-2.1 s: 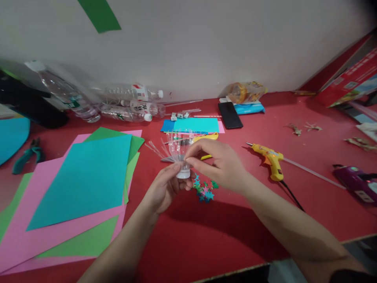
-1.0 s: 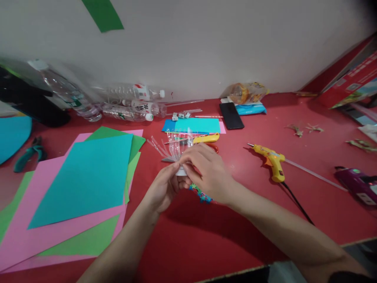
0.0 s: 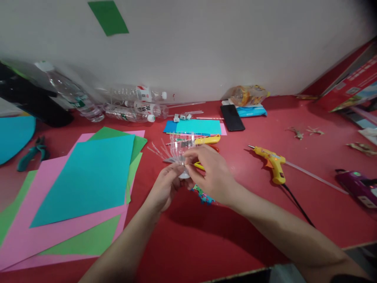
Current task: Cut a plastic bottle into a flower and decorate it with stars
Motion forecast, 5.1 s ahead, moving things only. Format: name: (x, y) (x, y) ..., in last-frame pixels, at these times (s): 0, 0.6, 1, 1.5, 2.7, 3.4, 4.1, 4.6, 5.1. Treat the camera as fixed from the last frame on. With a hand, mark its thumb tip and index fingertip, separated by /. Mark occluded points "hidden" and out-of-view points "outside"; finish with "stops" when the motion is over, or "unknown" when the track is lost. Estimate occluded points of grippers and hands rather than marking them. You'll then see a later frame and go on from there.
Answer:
left hand: (185, 167)/(189, 171) (189, 169)/(195, 170) (190, 170)/(196, 172) (191, 170)/(198, 175) (185, 163)/(195, 169) (184, 164)/(189, 173) (183, 164)/(187, 174) (185, 166)/(189, 171) (187, 165)/(188, 159)
right hand: (189, 163)/(182, 161) (208, 144)/(201, 139) (204, 146)/(198, 140) (202, 146)/(197, 142) (205, 151)/(209, 153) (193, 161)/(193, 167) (188, 165)/(179, 156) (190, 162)/(183, 149) (188, 164)/(181, 153)

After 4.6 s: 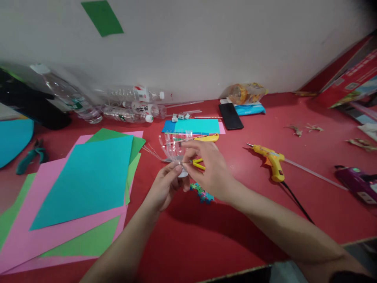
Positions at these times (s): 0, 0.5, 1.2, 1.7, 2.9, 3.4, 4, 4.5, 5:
clear plastic bottle top cut into strips, with white cap: (179, 157) (178, 158) (186, 159) (188, 160) (190, 162) (189, 161) (187, 158) (183, 157) (182, 155)
left hand: (183, 166)/(187, 171) (184, 165)/(186, 159) (188, 169)/(191, 169) (191, 170)/(193, 169) (192, 170)/(196, 176) (189, 168)/(194, 175) (187, 164)/(192, 171) (185, 164)/(191, 168) (181, 161)/(187, 167)
right hand: (188, 162)/(180, 149) (185, 164)/(178, 153) (200, 143)/(194, 136) (201, 146)/(199, 143) (211, 148)/(212, 152) (206, 144)/(206, 145) (206, 146)/(191, 143) (195, 156)/(188, 146) (192, 157)/(189, 160)

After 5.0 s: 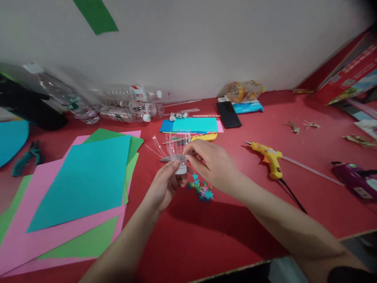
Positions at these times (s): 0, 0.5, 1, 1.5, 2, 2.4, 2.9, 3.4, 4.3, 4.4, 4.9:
clear plastic bottle top cut into strips, with white cap: (179, 154) (178, 154) (178, 153) (178, 155) (179, 155) (182, 157) (184, 160) (186, 161) (185, 158) (185, 157) (180, 155)
left hand: (179, 160)/(185, 166) (180, 161)/(184, 169) (179, 162)/(183, 169) (180, 164)/(184, 164) (183, 164)/(187, 165) (183, 165)/(192, 170) (189, 170)/(194, 174) (190, 171)/(195, 173) (183, 165)/(193, 171) (182, 164)/(192, 171) (179, 162)/(187, 169)
right hand: (190, 156)/(186, 159) (187, 161)/(183, 166) (185, 165)/(179, 167) (186, 160)/(180, 157) (194, 154)/(188, 151) (205, 139)/(198, 141) (203, 138)/(196, 137) (205, 134)/(197, 138) (200, 145)/(201, 152) (199, 148)/(200, 156) (187, 160)/(187, 166)

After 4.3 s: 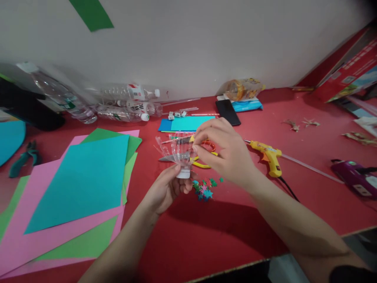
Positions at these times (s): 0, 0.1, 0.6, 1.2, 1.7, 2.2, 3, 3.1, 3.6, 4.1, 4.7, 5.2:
clear plastic bottle top cut into strips, with white cap: (183, 157) (182, 157) (178, 154) (175, 154) (174, 153) (170, 154) (167, 163) (171, 163) (164, 163) (168, 161) (167, 161) (171, 162)
left hand: (181, 164)/(191, 171) (180, 163)/(191, 170) (177, 162)/(185, 169) (177, 163)/(182, 169) (176, 162)/(181, 170) (176, 165)/(177, 156) (176, 165)/(171, 151) (178, 167)/(172, 152) (173, 164)/(165, 152) (173, 163)/(166, 152) (176, 164)/(168, 152) (177, 166)/(171, 151)
right hand: (198, 144)/(198, 151) (197, 147)/(198, 155) (185, 159)/(185, 166) (182, 161)/(178, 166) (181, 163)/(178, 169) (184, 162)/(176, 157) (189, 162)/(189, 160) (184, 166)/(184, 163) (178, 165)/(176, 162) (189, 153)/(185, 153) (186, 155)/(186, 158) (183, 157)/(184, 159)

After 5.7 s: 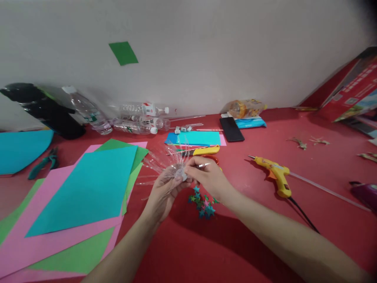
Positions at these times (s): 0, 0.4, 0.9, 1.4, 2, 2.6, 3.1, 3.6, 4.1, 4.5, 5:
clear plastic bottle top cut into strips, with white cap: (180, 170) (180, 170) (185, 174) (186, 176) (185, 169) (185, 168) (188, 170) (188, 169) (194, 174) (196, 176) (197, 177)
left hand: (182, 177)/(182, 166) (183, 179)/(185, 169) (191, 182)/(190, 172) (192, 182)/(191, 174) (186, 180)/(191, 178) (183, 177)/(193, 184) (182, 177)/(194, 185) (181, 174)/(195, 183) (186, 179)/(200, 193) (188, 182)/(202, 194) (189, 183)/(203, 196)
right hand: (185, 168)/(189, 174) (188, 169)/(191, 172) (200, 163)/(187, 154) (202, 161)/(192, 159) (203, 160)/(202, 169) (199, 164)/(199, 168) (206, 157)/(203, 155) (206, 155)/(206, 146) (209, 151)/(209, 144) stops

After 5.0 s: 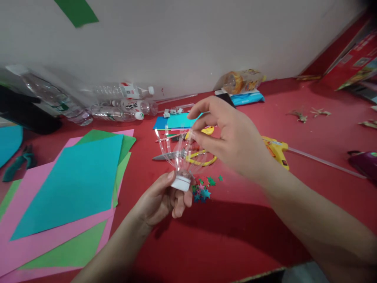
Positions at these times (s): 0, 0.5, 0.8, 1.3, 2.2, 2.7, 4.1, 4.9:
clear plastic bottle top cut into strips, with white cap: (183, 164) (182, 161) (181, 161) (174, 159) (157, 161) (155, 162) (149, 162) (147, 160)
left hand: (175, 171)/(193, 184) (176, 168)/(191, 180) (175, 169)/(191, 181) (179, 170)/(180, 159) (168, 162)/(156, 150) (170, 165)/(161, 151) (164, 162)/(155, 149) (161, 163)/(152, 150)
right hand: (197, 132)/(191, 122) (193, 139)/(184, 124) (195, 135)/(184, 120) (201, 124)/(192, 114) (207, 133)/(199, 148) (186, 153)/(172, 162) (187, 154)/(173, 161) (188, 155)/(182, 165)

